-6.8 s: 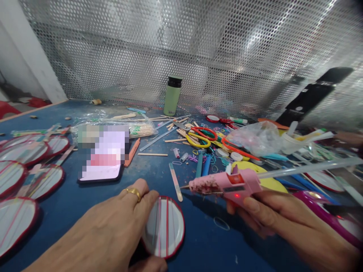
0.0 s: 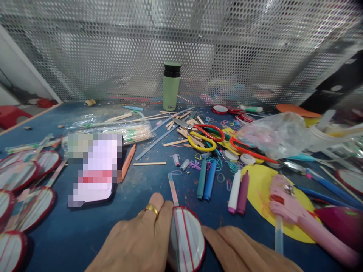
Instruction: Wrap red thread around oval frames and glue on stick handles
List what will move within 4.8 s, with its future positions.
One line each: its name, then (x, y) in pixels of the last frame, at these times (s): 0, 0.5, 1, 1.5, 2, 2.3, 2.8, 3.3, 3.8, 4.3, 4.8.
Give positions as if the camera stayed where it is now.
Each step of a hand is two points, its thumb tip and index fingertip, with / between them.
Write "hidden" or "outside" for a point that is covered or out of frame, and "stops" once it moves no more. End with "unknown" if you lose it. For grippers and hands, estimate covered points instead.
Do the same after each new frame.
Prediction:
thin wooden stick: (150, 164) (150, 164) (150, 164) (150, 164) (150, 164) (150, 164) (161, 174) (184, 217) (164, 216) (164, 210) (170, 210)
scissors with yellow and red handles: (202, 137) (202, 137) (202, 137) (202, 137) (202, 137) (202, 137) (202, 137) (202, 137) (202, 137) (182, 128) (176, 133)

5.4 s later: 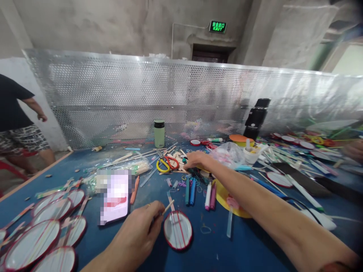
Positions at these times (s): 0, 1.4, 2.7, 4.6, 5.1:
thin wooden stick: (167, 209) (169, 211) (160, 189) (167, 198) (159, 191)
green-handled cutting pliers: (189, 164) (193, 182) hidden hidden (173, 199)
left hand: (160, 214)/(162, 223) (168, 216)/(172, 223) (157, 202)/(164, 200) (167, 208)/(168, 222) (161, 195)/(164, 208)
right hand: (187, 170)/(188, 161) (195, 181)/(184, 179) unknown

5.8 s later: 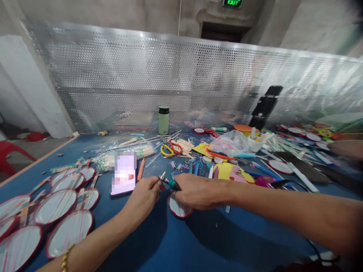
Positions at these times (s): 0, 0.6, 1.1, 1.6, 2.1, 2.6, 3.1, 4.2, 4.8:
green-handled cutting pliers: (173, 184) (172, 183) (170, 220) (165, 218) stops
left hand: (164, 181)/(164, 191) (160, 178)/(161, 189) (157, 182)/(156, 192) (164, 198)/(158, 211) (163, 201)/(158, 214) (160, 203)/(158, 215) (162, 210)/(157, 222) (163, 197)/(159, 213) (165, 196)/(158, 215)
right hand: (181, 197)/(180, 200) (176, 204)/(182, 207) (170, 251)/(165, 251) (170, 247)/(163, 254) (171, 249)/(166, 259) (171, 251)/(166, 261) (166, 259)/(160, 262) (170, 252)/(167, 259) (171, 252)/(168, 262)

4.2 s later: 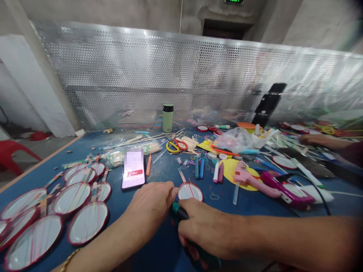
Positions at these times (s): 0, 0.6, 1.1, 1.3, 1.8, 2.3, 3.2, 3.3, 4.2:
green-handled cutting pliers: (179, 210) (179, 211) (181, 210) (179, 212) (186, 213) (194, 194) (210, 159) (214, 152) hidden
left hand: (174, 189)/(170, 205) (175, 189)/(169, 206) (176, 189)/(170, 205) (176, 188)/(168, 203) (174, 171)/(178, 186) (167, 161)/(171, 176) (164, 164)/(173, 168) (166, 167)/(174, 167) (164, 188)/(174, 169)
right hand: (184, 239)/(182, 245) (186, 239)/(184, 247) (186, 238)/(183, 243) (188, 244)/(181, 250) (195, 246)/(181, 233) (205, 225)/(184, 213) (223, 172)/(193, 163) (223, 164)/(199, 156) (186, 140)/(188, 138)

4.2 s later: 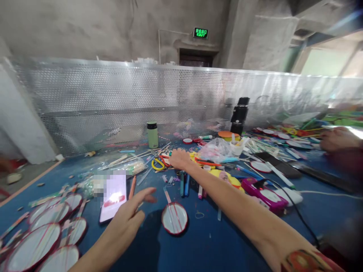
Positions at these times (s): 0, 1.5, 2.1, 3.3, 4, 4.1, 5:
thin wooden stick: hidden (151, 201) (152, 195) (143, 190) (139, 186) (139, 187) (137, 190)
scissors with yellow and red handles: (161, 162) (161, 162) (161, 162) (156, 162) (160, 151) (163, 152) (166, 201)
left hand: (145, 214)/(156, 190) (153, 204)/(152, 217) (151, 199)/(148, 213) (148, 190)/(147, 196) (142, 188)/(146, 191) stops
right hand: (169, 156)/(171, 153) (156, 197)/(158, 205) (158, 191)/(156, 195) (155, 166)/(157, 168) (156, 150)/(156, 156) (156, 150)/(156, 157) (156, 215)/(161, 189)

